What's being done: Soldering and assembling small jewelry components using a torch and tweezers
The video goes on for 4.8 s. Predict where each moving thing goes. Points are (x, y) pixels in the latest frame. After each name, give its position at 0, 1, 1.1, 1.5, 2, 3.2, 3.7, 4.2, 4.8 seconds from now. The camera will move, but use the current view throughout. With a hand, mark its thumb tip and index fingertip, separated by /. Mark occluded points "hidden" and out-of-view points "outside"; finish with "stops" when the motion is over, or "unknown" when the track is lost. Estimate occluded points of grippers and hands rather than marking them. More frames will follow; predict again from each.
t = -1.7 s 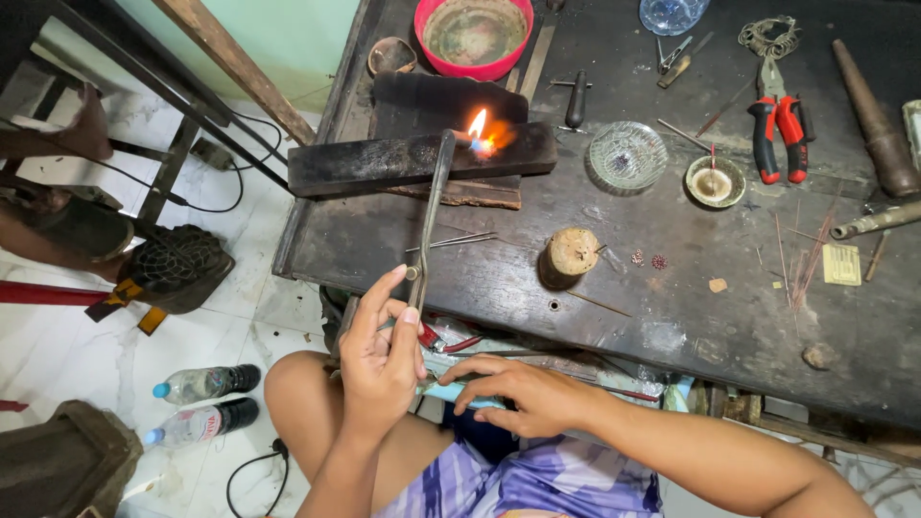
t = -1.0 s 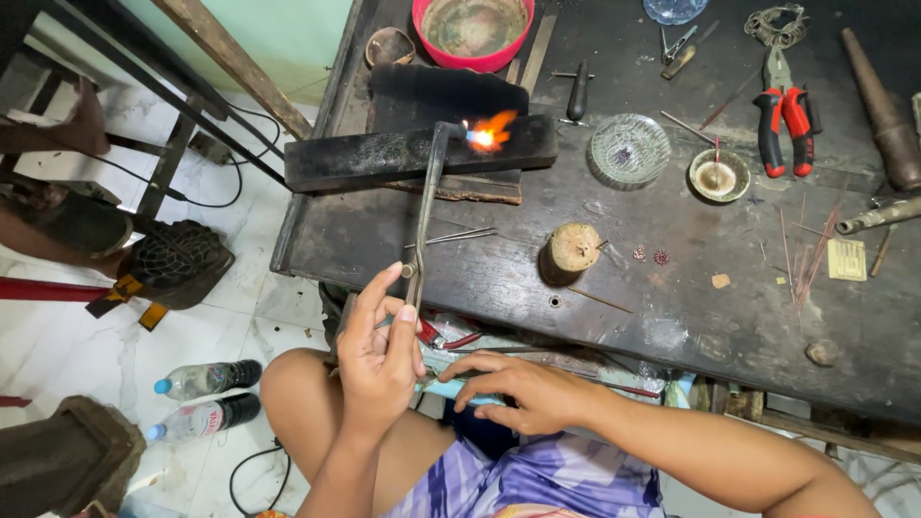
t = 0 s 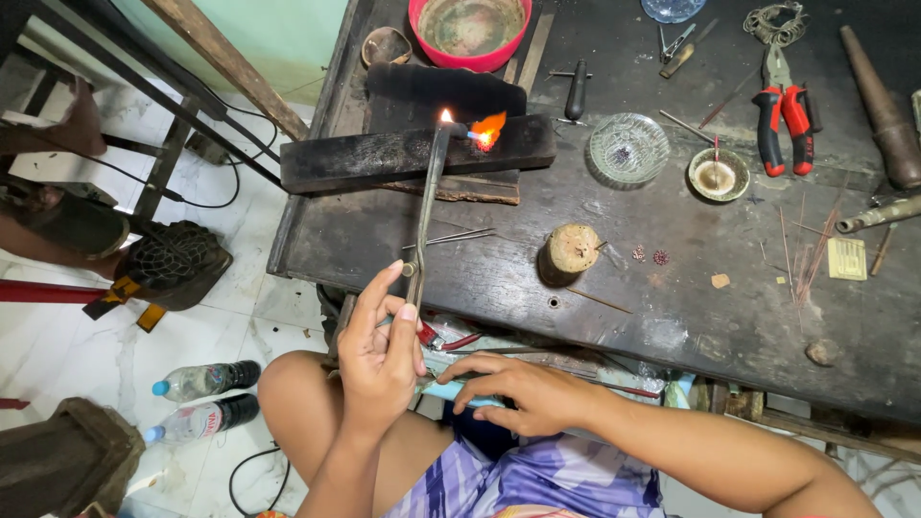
left hand: (406, 310)/(400, 268) (409, 310)/(402, 268) (410, 310)/(403, 268) (405, 308)/(398, 266) (404, 308)/(397, 266) (413, 308)/(406, 266) (413, 303)/(409, 263) (414, 300)/(409, 261) (417, 295)/(414, 255)

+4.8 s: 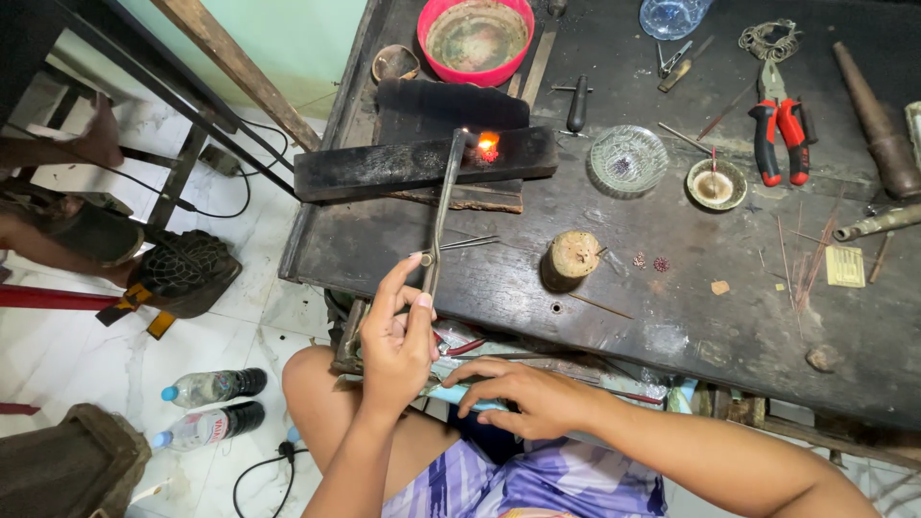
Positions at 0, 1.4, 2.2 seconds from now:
metal gas soldering torch: (436, 240) (438, 244) (185, 181)
left hand: (423, 299)/(420, 260) (423, 295)/(420, 254) (192, 196)/(176, 169)
right hand: (479, 415)/(462, 419) (482, 450)/(467, 428) (481, 481)/(463, 456)

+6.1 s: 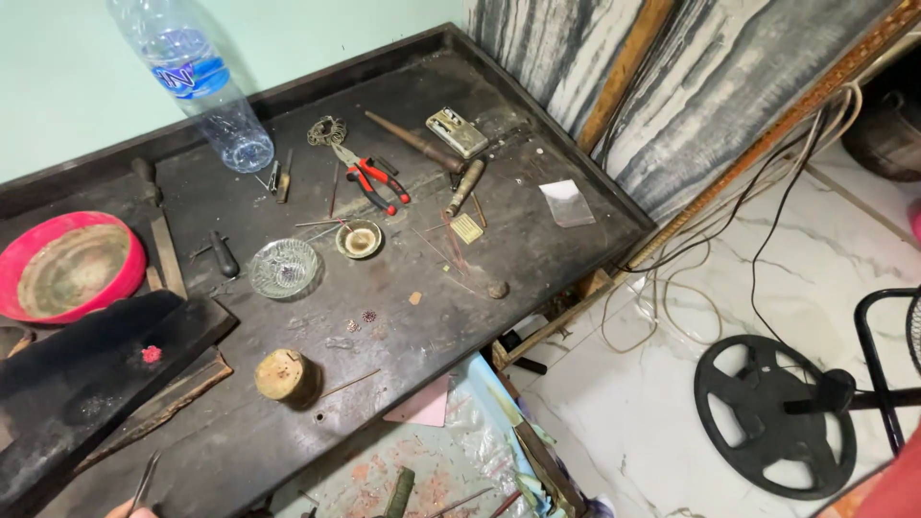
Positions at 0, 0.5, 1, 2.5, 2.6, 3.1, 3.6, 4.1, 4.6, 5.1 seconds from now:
steel tweezers: hidden hidden hidden (96, 414) (98, 414) (103, 410) (110, 412) (117, 413) (74, 381) (58, 292)
small flower-shaped metal jewelry piece: (151, 354) (151, 354) (151, 354) (152, 352) (151, 355) (151, 354) (149, 356) (153, 359) (114, 331) (98, 273)

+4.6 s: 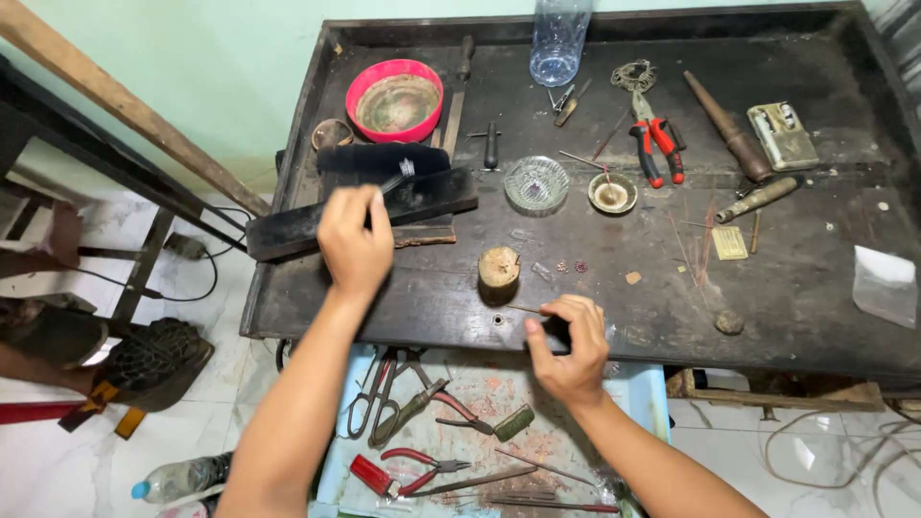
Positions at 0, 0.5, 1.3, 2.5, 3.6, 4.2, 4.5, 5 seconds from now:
steel tweezers: (386, 187) (379, 121) (356, 116) (372, 79) (414, 178) (470, 354) (470, 364) (385, 286)
small flower-shaped metal jewelry piece: (407, 167) (403, 117) hidden (396, 73) (448, 160) (484, 336) (486, 337) (498, 332)
left hand: (375, 193)/(377, 191) (374, 119)/(374, 118) (353, 119)/(360, 120) (362, 80)/(366, 95) (402, 184)/(409, 185) (452, 369)/(457, 365) (445, 376)/(451, 369) (396, 306)/(391, 296)
right hand: (531, 323)/(543, 316) (507, 330)/(528, 313) (507, 330)/(527, 313) (511, 325)/(530, 310) (505, 326)/(526, 308) (495, 343)/(506, 326) (498, 338)/(507, 328) (500, 345)/(515, 329)

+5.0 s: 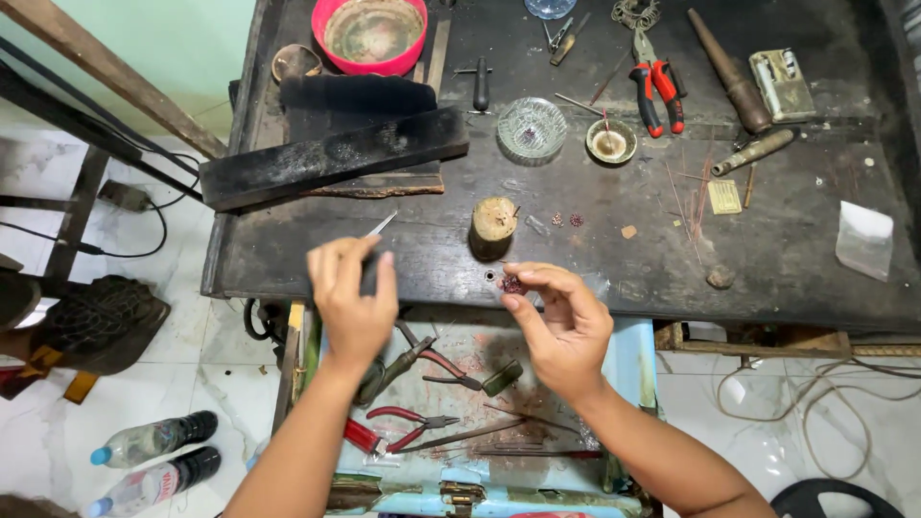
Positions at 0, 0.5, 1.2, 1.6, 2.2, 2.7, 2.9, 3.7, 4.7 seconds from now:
small flower-shaped metal jewelry piece: (511, 283) (524, 288) (471, 359) (491, 272) (491, 267) (481, 279) (479, 281) (476, 287) (475, 291)
left hand: (385, 256)/(380, 244) (453, 298)/(454, 291) (442, 295)/(443, 289) (451, 295)/(451, 287) (474, 272)/(473, 269) (468, 279)/(470, 278) (469, 281)/(469, 282) (463, 290)/(463, 292) (470, 299)/(473, 302)
right hand: (503, 297)/(520, 280) (520, 301)/(536, 283) (515, 346)/(520, 316) (484, 283)/(492, 258) (489, 275)/(496, 258) (479, 287)/(485, 271) (477, 292)/(484, 277) (482, 286)/(483, 278) (480, 293)/(478, 293)

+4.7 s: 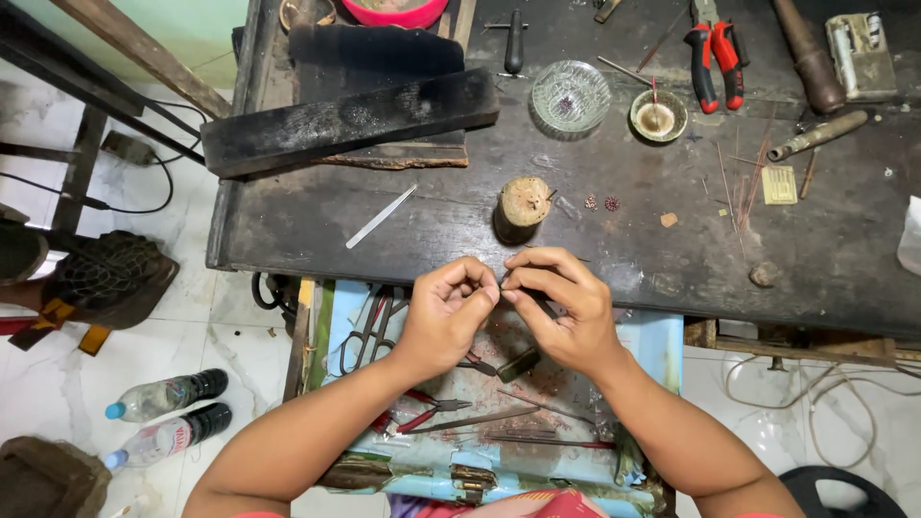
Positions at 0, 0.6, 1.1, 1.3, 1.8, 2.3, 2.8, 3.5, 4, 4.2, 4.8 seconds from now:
small flower-shaped metal jewelry piece: (502, 282) (527, 261) (513, 280) (511, 281) (519, 280) (506, 283) (506, 289) (523, 264) (519, 267) (514, 276) (509, 286)
left hand: (495, 289)/(498, 293) (486, 278)/(484, 278) (500, 283)/(504, 274) (497, 282)/(500, 280) (493, 285)/(495, 286) (500, 293)/(502, 290) (501, 295)/(503, 296) (494, 284)/(496, 284) (496, 277)/(500, 273) (499, 287)/(506, 280) (498, 284)/(503, 282)
right hand: (509, 286)/(507, 287) (533, 267)/(531, 254) (512, 283)/(522, 272) (507, 288)/(517, 272) (518, 284)/(523, 272) (510, 288)/(508, 285) (511, 291)/(508, 289) (530, 268)/(526, 259) (522, 274)/(526, 261) (515, 282)/(519, 270) (509, 292)/(514, 282)

